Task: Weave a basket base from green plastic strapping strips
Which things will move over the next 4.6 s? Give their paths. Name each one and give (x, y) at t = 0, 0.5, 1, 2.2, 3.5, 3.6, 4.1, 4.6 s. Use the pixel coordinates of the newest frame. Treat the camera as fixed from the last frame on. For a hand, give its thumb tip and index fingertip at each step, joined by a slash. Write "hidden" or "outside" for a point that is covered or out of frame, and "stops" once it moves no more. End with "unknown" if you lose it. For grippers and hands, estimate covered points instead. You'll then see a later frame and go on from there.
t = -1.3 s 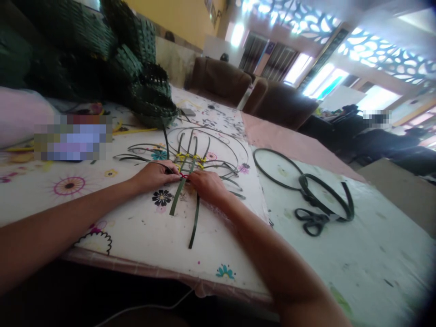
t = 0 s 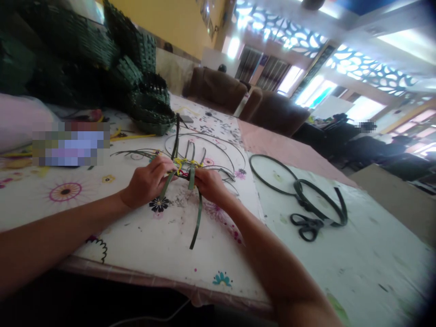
left hand: (178, 176)/(176, 172) (181, 184)/(181, 184) (186, 187)/(184, 188) (184, 182)/(184, 183) (182, 172)/(179, 174) (181, 173)/(179, 175) (182, 181)/(180, 182) (184, 178)/(180, 182)
right hand: (194, 179)/(193, 184) (193, 178)/(192, 184) (188, 187)/(189, 193) (189, 184)/(188, 188) (193, 179)/(191, 184) (193, 185)/(189, 189) (188, 184)/(186, 185) (189, 183)/(188, 188)

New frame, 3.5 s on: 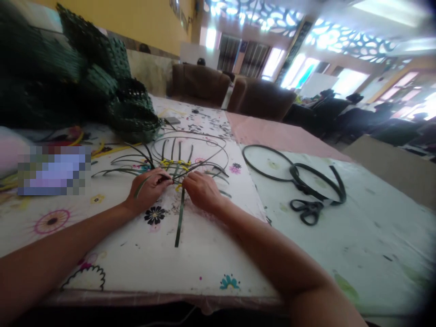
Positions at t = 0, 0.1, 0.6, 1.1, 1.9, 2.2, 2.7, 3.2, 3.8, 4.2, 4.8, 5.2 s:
left hand: (173, 179)/(171, 181) (173, 180)/(172, 182) (175, 188)/(174, 189) stops
right hand: (186, 183)/(185, 189) (187, 189)/(184, 194) (182, 189)/(181, 190) (183, 189)/(183, 193) (190, 192)/(183, 191) (190, 199)/(184, 197) (193, 191)/(192, 191) (197, 196)/(197, 202) (188, 209)/(184, 208) (186, 207)/(191, 204) (196, 203)/(186, 204) (196, 206)/(188, 202)

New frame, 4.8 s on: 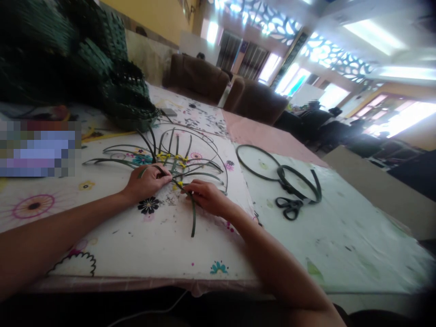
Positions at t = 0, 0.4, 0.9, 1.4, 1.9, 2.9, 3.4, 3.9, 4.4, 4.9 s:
right hand: (191, 194)/(181, 195) (190, 198)/(182, 194) (195, 204)/(182, 195) (201, 208)/(192, 213) (205, 184)/(196, 184) (183, 187)/(179, 189) (187, 186)/(182, 190) (185, 185)/(182, 189) (183, 189)/(181, 193) (192, 182)/(188, 187)

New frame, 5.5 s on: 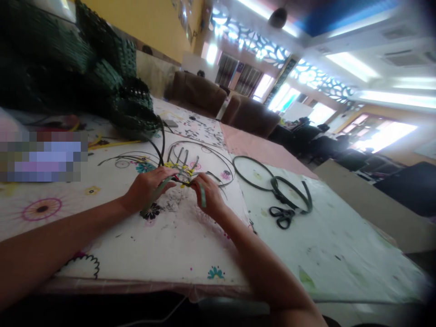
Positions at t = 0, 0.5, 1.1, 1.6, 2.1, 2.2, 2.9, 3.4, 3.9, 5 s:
green strap basket base with yellow ties: (181, 174) (177, 178) (182, 175) (174, 177) (174, 177) (174, 177) (171, 175) (170, 175) (168, 174) (176, 180)
left hand: (177, 184)/(180, 175) (174, 180)/(170, 183) (182, 196)/(189, 184) (180, 189)/(178, 189) (181, 193)/(176, 194) (182, 193)/(180, 191) (174, 184)/(173, 186) (176, 187)/(173, 187) (171, 180)/(169, 182) (181, 196)/(176, 198)
right hand: (192, 184)/(190, 190) (189, 189)/(183, 189) (196, 188)/(189, 186) (183, 192)/(183, 194) (183, 193)/(183, 197) (184, 193)/(183, 196) (192, 186)/(190, 191) (187, 193)/(185, 198) (191, 203)/(183, 206) (180, 192)/(179, 199)

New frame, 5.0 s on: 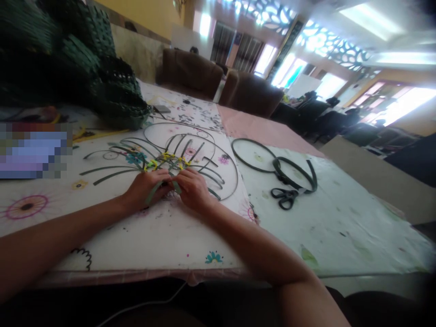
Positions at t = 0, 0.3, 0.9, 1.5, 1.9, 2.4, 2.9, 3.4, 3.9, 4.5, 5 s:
green strap basket base with yellow ties: (167, 168) (167, 167) (167, 166) (168, 167) (167, 168) (166, 167) (166, 166) (160, 164) (161, 163) (159, 164) (162, 164)
left hand: (174, 184)/(170, 187) (174, 181)/(164, 187) (170, 182)/(168, 185) (171, 186)/(169, 191) (169, 185)/(171, 189) (172, 180)/(167, 185) (170, 183)/(170, 185) (165, 178)/(161, 182) (165, 176)/(167, 176) (165, 179)/(168, 183) (166, 182)/(167, 184)
right hand: (171, 180)/(172, 187) (169, 190)/(171, 184) (178, 181)/(176, 189) (175, 188)/(176, 193) (176, 186)/(176, 192) (174, 182)/(176, 188) (176, 182)/(177, 188) (178, 179)/(180, 182) (183, 176)/(183, 184) (178, 180)/(179, 187) (183, 178)/(181, 184)

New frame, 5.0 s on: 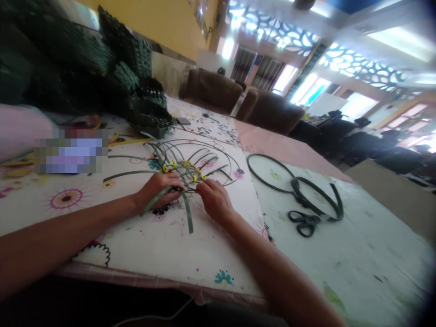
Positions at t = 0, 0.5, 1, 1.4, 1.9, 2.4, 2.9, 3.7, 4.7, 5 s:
left hand: (183, 190)/(184, 192) (178, 183)/(177, 184) (179, 182)/(175, 184) (179, 182)/(176, 184) (179, 185)/(177, 187) (178, 184)/(174, 188) (178, 185)/(174, 190) (180, 185)/(176, 189) (180, 188)/(184, 185) (180, 189)/(179, 189)
right hand: (200, 188)/(196, 193) (205, 185)/(199, 182) (207, 186)/(200, 188) (202, 191)/(191, 187) (197, 201)/(186, 193) (193, 198)/(186, 194) (197, 200)/(189, 198) (191, 212)/(187, 218) (192, 198)/(182, 195) (186, 187)/(179, 189)

